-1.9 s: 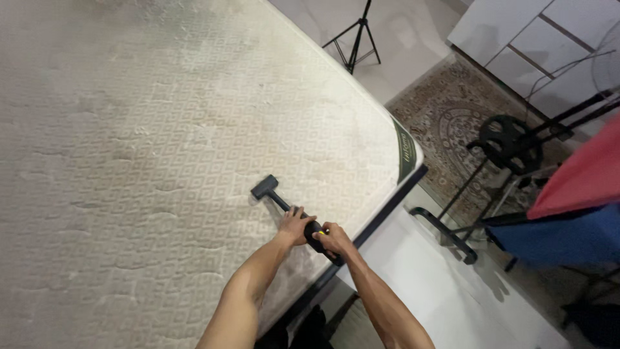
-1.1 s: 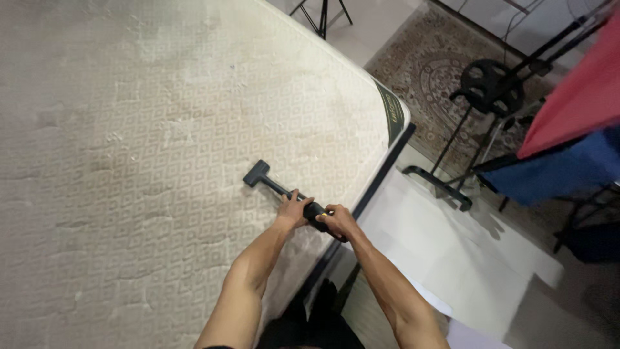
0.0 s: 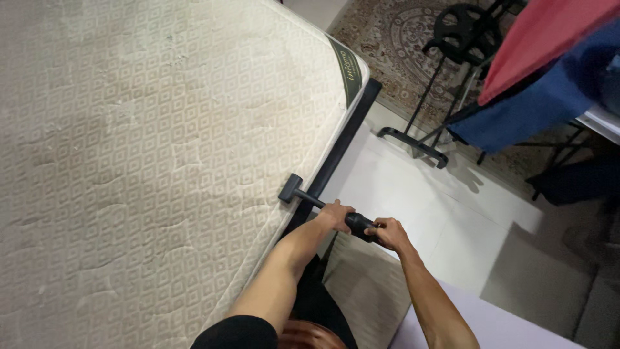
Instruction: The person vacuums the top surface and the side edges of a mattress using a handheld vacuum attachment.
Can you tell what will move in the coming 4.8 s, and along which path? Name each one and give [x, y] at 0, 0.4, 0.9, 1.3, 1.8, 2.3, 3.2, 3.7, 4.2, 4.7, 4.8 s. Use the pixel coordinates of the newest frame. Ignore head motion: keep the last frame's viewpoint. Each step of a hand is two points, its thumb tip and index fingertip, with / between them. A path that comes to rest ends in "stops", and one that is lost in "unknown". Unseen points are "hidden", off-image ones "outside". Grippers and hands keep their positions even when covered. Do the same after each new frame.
black handheld vacuum cleaner: [348, 218] [301, 197] [231, 184] [276, 190] [343, 211] [306, 197] [184, 156] [232, 192] [308, 223] [288, 219] [272, 215]
left hand: [348, 234]/[353, 210] [298, 195]/[302, 184] [206, 178]/[210, 165] [252, 184]/[252, 170] [309, 202]/[315, 190] [288, 193]/[290, 184] [190, 174]/[195, 148] [236, 206]/[241, 182] [306, 235]/[318, 214] [286, 231]/[299, 208] [274, 226]/[286, 206]
right hand: [367, 233]/[372, 229] [318, 209]/[326, 204] [247, 199]/[259, 196] [295, 206]/[307, 200] [367, 227]/[375, 222] [329, 211]/[337, 207] [187, 169]/[204, 165] [238, 205]/[251, 201] [321, 238]/[331, 233] [299, 232]/[309, 229] [281, 228]/[293, 224]

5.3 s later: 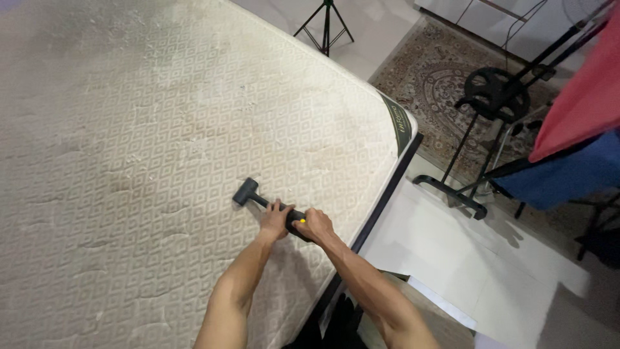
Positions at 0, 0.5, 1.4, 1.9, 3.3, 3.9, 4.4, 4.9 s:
black handheld vacuum cleaner: [285, 214] [288, 219] [363, 279] [301, 248] [325, 282] [316, 272] [233, 233] [268, 249]
left hand: [285, 230]/[294, 206] [286, 228]/[294, 210] [363, 287]/[370, 268] [304, 261]/[309, 239] [331, 305]/[336, 275] [321, 295]/[327, 263] [242, 251]/[244, 224] [274, 273]/[280, 242]
right hand: [293, 224]/[306, 222] [296, 231]/[308, 228] [385, 294]/[394, 296] [313, 262]/[324, 260] [345, 301]/[348, 285] [337, 291]/[338, 278] [241, 251]/[250, 241] [283, 270]/[289, 255]

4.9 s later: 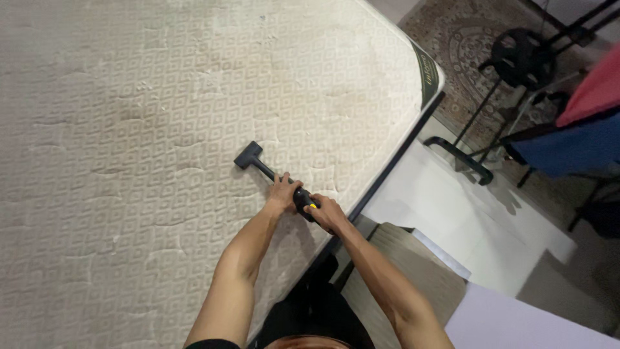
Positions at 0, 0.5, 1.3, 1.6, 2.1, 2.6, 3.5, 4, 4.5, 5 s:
black handheld vacuum cleaner: [291, 189] [368, 230] [315, 195] [270, 165] [300, 180] [377, 231] [356, 214] [287, 169] [281, 166] [336, 203]
left hand: [294, 213]/[302, 185] [365, 252]/[372, 220] [317, 217]/[321, 189] [275, 185]/[281, 155] [302, 200]/[305, 172] [371, 247]/[381, 220] [352, 224]/[360, 205] [287, 182]/[292, 160] [280, 181]/[286, 159] [334, 218]/[339, 192]
right hand: [306, 210]/[312, 197] [386, 250]/[386, 235] [330, 213]/[333, 200] [282, 178]/[288, 170] [313, 193]/[313, 182] [402, 249]/[401, 235] [375, 230]/[377, 214] [297, 179]/[300, 172] [293, 176]/[295, 169] [351, 216]/[350, 201]

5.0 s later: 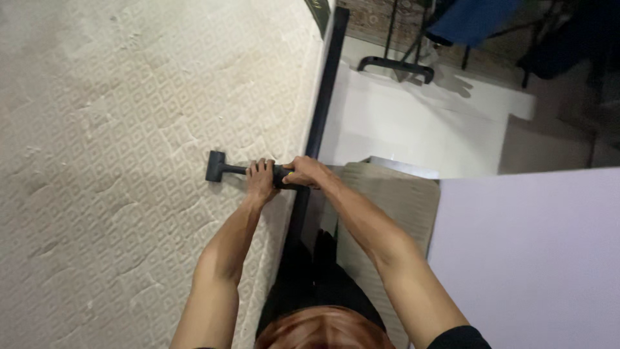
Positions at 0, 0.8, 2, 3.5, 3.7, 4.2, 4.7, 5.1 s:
black handheld vacuum cleaner: [270, 174] [330, 190] [174, 149] [217, 152] [241, 156] [206, 153] [137, 151] [156, 162]
left hand: [279, 189]/[273, 162] [328, 196]/[330, 174] [196, 162]/[185, 140] [238, 170]/[225, 141] [259, 172]/[249, 141] [220, 161]/[216, 141] [164, 168]/[156, 145] [180, 176]/[174, 156]
right hand: [285, 183]/[281, 168] [352, 200]/[350, 185] [181, 157]/[185, 149] [234, 160]/[231, 149] [258, 166]/[259, 151] [218, 160]/[218, 147] [140, 158]/[147, 157] [160, 172]/[167, 169]

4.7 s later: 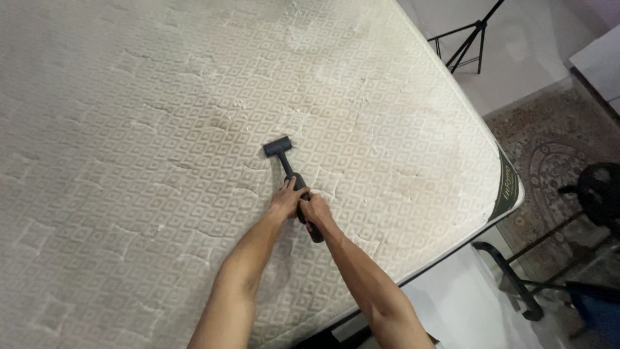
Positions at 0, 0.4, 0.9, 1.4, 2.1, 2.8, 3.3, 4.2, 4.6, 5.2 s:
black handheld vacuum cleaner: [297, 187] [299, 203] [321, 237] [336, 257] [323, 230] [299, 203] [326, 250] [305, 214] [293, 199] [349, 271]
left hand: [297, 209]/[308, 189] [301, 223]/[310, 206] [317, 265]/[334, 238] [328, 285]/[349, 260] [317, 250]/[335, 229] [299, 210]/[310, 200] [318, 272]/[338, 247] [309, 230]/[317, 213] [300, 211]/[307, 201] [360, 269]/[354, 249]
right hand: [300, 199]/[301, 198] [301, 218]/[303, 216] [327, 258]/[329, 248] [340, 279]/[345, 272] [330, 250]/[332, 243] [299, 215]/[303, 222] [335, 272]/[335, 258] [307, 230]/[310, 224] [294, 211]/[298, 213] [358, 299]/[359, 283]

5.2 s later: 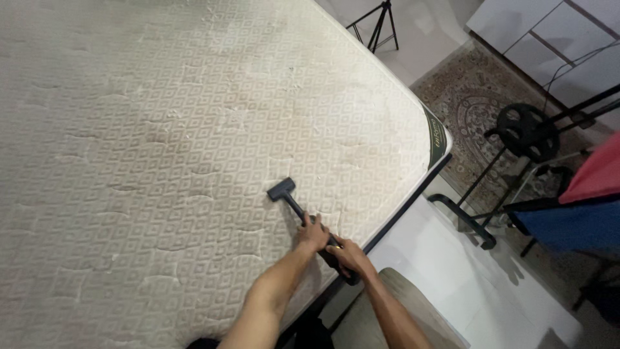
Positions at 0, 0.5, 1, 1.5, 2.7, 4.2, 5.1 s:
black handheld vacuum cleaner: [318, 231] [331, 235] [285, 175] [275, 163] [305, 201] [335, 209] [283, 188]
left hand: [328, 228]/[319, 214] [338, 234]/[332, 221] [290, 179]/[285, 169] [279, 170]/[278, 167] [310, 198]/[293, 184] [343, 231]/[345, 211] [295, 212]/[293, 188]
right hand: [329, 247]/[327, 236] [342, 253]/[342, 240] [295, 183]/[295, 183] [282, 169]/[284, 170] [312, 213]/[313, 206] [348, 222]/[347, 215] [291, 196]/[292, 199]

